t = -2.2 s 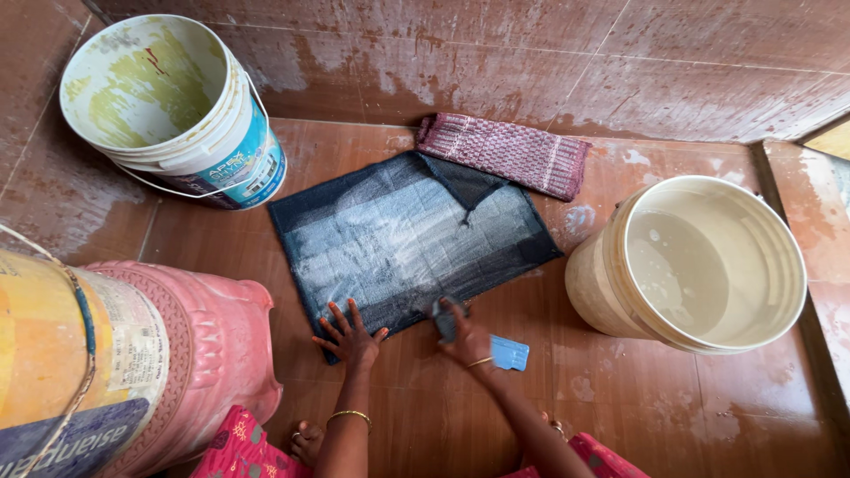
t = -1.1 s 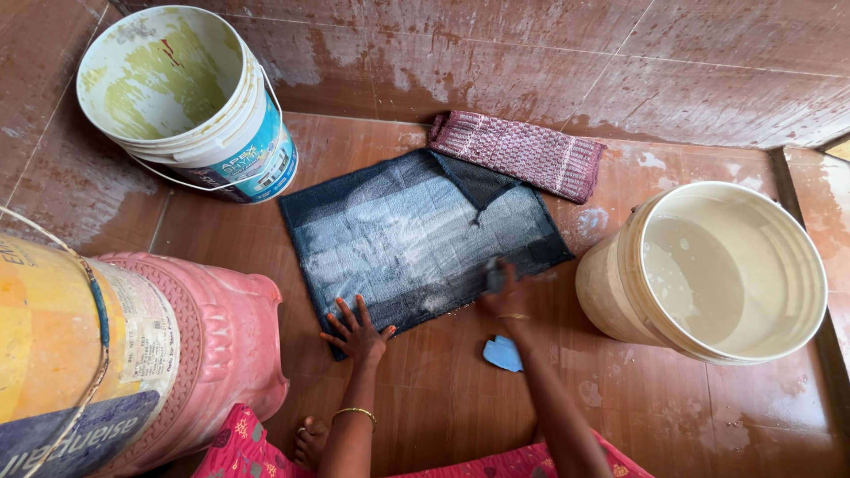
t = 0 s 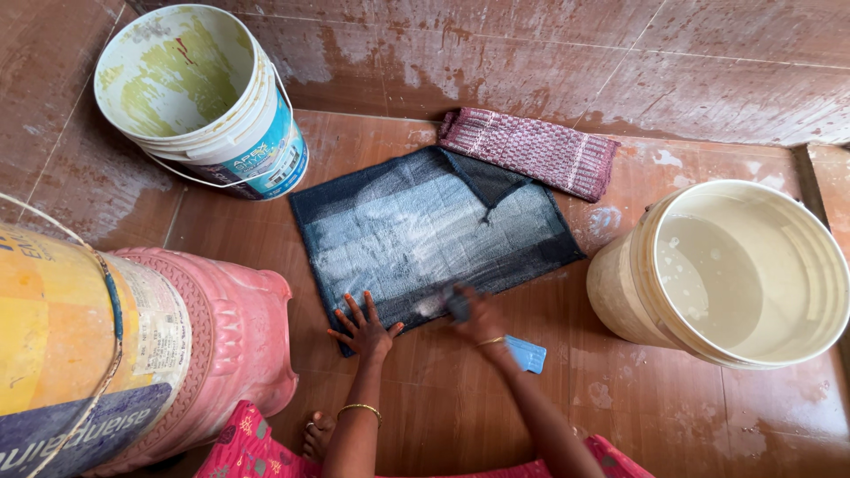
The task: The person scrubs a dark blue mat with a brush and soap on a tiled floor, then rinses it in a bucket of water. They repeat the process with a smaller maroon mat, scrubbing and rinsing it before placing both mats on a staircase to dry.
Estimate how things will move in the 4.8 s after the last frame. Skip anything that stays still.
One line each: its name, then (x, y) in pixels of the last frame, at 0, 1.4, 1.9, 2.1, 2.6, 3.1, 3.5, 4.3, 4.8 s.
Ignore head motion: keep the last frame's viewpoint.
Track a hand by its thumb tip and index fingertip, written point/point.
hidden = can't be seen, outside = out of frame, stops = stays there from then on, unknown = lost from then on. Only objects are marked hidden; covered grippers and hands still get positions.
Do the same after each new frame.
dark oval scrub brush: (458, 304) (442, 312) (446, 298) (431, 310) (436, 285) (526, 250) (397, 298) (391, 284) (438, 248)
right hand: (454, 327)/(463, 286) (443, 334)/(447, 291) (447, 317)/(457, 278) (430, 331)/(437, 290) (435, 310)/(447, 268) (507, 272)/(526, 241) (403, 321)/(401, 277) (394, 311)/(395, 268) (436, 274)/(446, 235)

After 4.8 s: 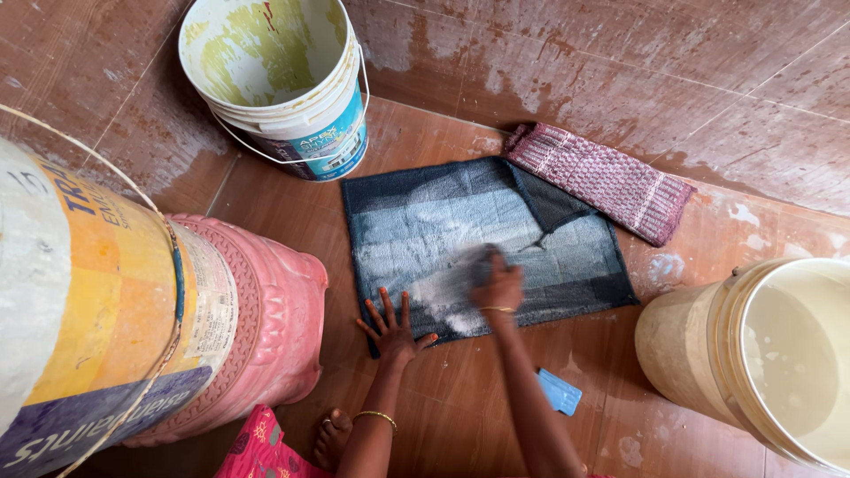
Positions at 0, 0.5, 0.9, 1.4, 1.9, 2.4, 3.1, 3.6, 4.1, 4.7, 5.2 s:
dark oval scrub brush: (485, 266) (548, 251) (394, 285) (485, 237) (490, 232) (392, 268) (379, 263) (463, 211) (456, 246) (464, 298) (552, 309)
right hand: (478, 292)/(496, 254) (528, 262)/(553, 237) (401, 307)/(401, 266) (476, 256)/(488, 227) (480, 251)/(495, 220) (398, 288)/(397, 248) (388, 286)/(385, 246) (453, 232)/(467, 198) (455, 269)/(463, 230) (456, 322)/(475, 281) (538, 321)/(563, 295)

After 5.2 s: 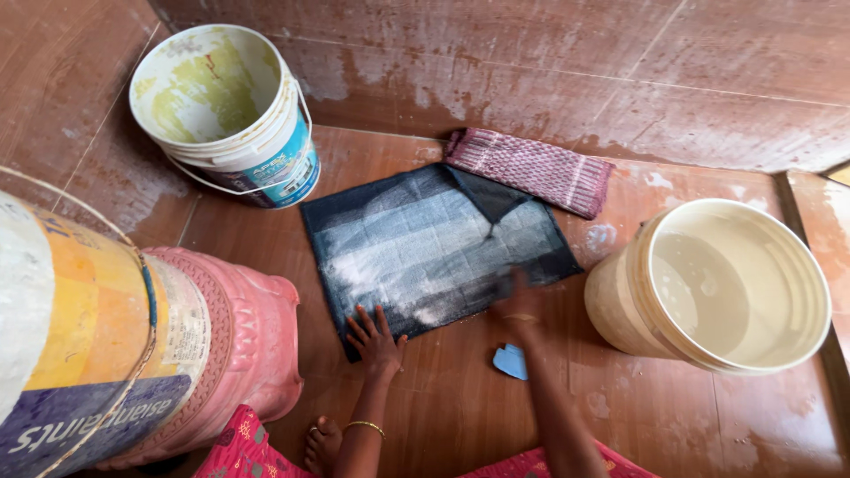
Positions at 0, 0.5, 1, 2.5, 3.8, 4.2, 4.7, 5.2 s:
dark oval scrub brush: (506, 285) (513, 290) (424, 326) (488, 284) (439, 281) (546, 240) (487, 251) (415, 268)
left hand: (406, 334)/(377, 304) (393, 343)/(385, 309) (382, 346)/(367, 315) (388, 337)/(354, 309) (416, 314)/(373, 291) stops
right hand: (496, 298)/(513, 271) (499, 306)/(512, 279) (427, 350)/(426, 306) (482, 299)/(495, 265) (439, 308)/(439, 265) (530, 256)/(551, 225) (482, 271)/(487, 237) (416, 291)/(417, 248)

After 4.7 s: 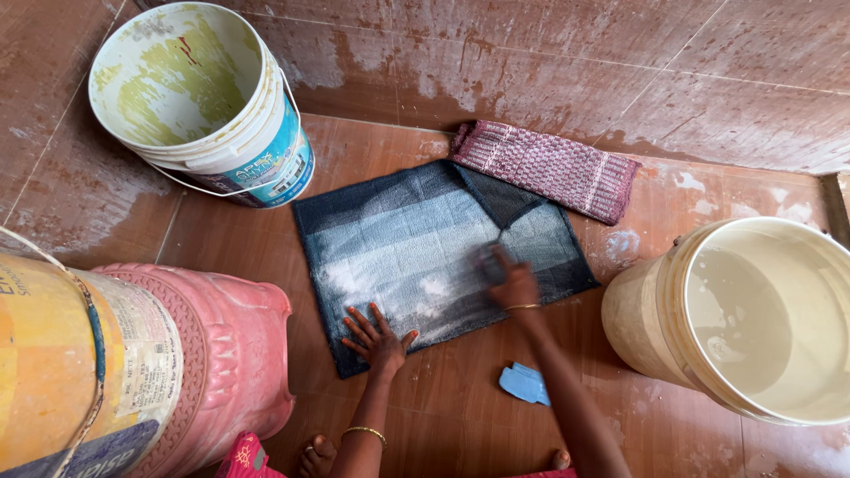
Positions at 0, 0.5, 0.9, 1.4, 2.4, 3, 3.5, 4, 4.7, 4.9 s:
dark oval scrub brush: (494, 264) (415, 281) (499, 227) (404, 265) (430, 202) (437, 174) (390, 184) (326, 252) (415, 261) (494, 252)
right hand: (488, 286)/(495, 249) (416, 306)/(417, 259) (481, 250)/(491, 213) (412, 283)/(402, 249) (424, 223)/(433, 192) (415, 203)/(428, 165) (389, 213)/(385, 172) (340, 270)/(329, 237) (422, 281)/(418, 248) (476, 256)/(491, 238)

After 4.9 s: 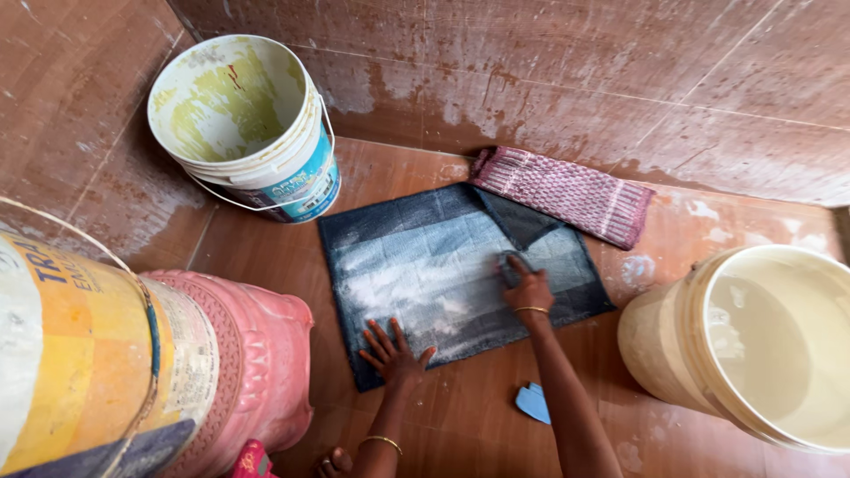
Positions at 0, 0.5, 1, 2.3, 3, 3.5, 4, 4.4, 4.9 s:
dark blue striped mat: (462, 279) (462, 279) (458, 278) (453, 242) (424, 204) (593, 129) (730, 186) (674, 280) (620, 272)
dark oval scrub brush: (513, 270) (532, 307) (479, 383) stops
cream water bucket: (757, 345) (757, 345) (757, 345) (709, 314) (625, 296) stops
left hand: (433, 345)/(390, 318) (417, 360)/(392, 321) (382, 341)/(344, 333) (375, 184)/(372, 171) (417, 117)/(400, 82) unknown
right hand: (495, 273)/(509, 256) (525, 326)/(531, 289) (493, 388)/(483, 355) (603, 288)/(623, 290) (463, 323)/(521, 242) (502, 241)/(534, 206) (680, 294)/(707, 256) (794, 289)/(815, 240) (643, 308)/(641, 281)

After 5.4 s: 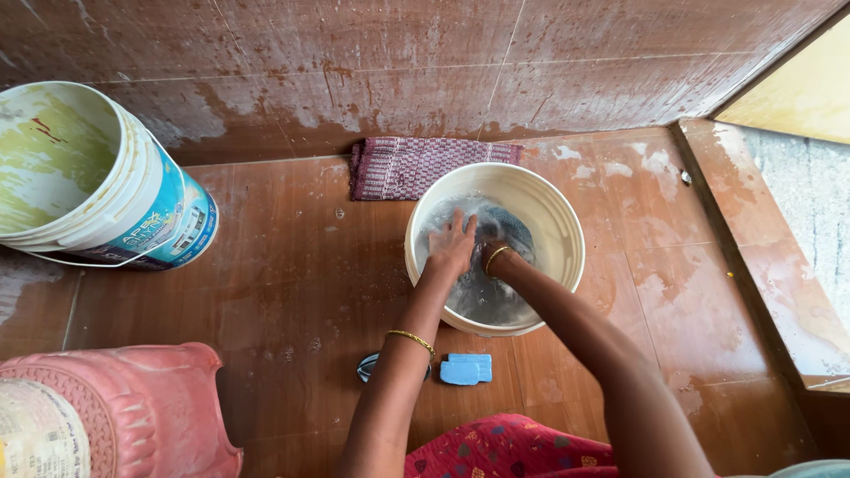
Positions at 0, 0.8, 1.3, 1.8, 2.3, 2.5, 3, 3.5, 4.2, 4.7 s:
dark blue striped mat: (486, 239) (475, 234) (577, 179) (489, 228) (429, 270) (428, 262) (492, 226) (579, 135) (505, 246) hidden
left hand: (457, 261)/(472, 213) (462, 251)/(453, 196) (495, 205)/(505, 176) (451, 235)/(482, 210) (454, 272)/(449, 257) (454, 266)/(451, 256) (444, 190)/(445, 188) unknown
right hand: (488, 276)/(490, 261) (478, 253)/(484, 244) (605, 149)/(646, 159) (516, 231)/(503, 205) (481, 269)/(481, 266) (478, 259)/(479, 257) (548, 183)/(526, 172) (729, 43)/(707, 29) (527, 231)/(514, 213) (508, 266)/(509, 259)

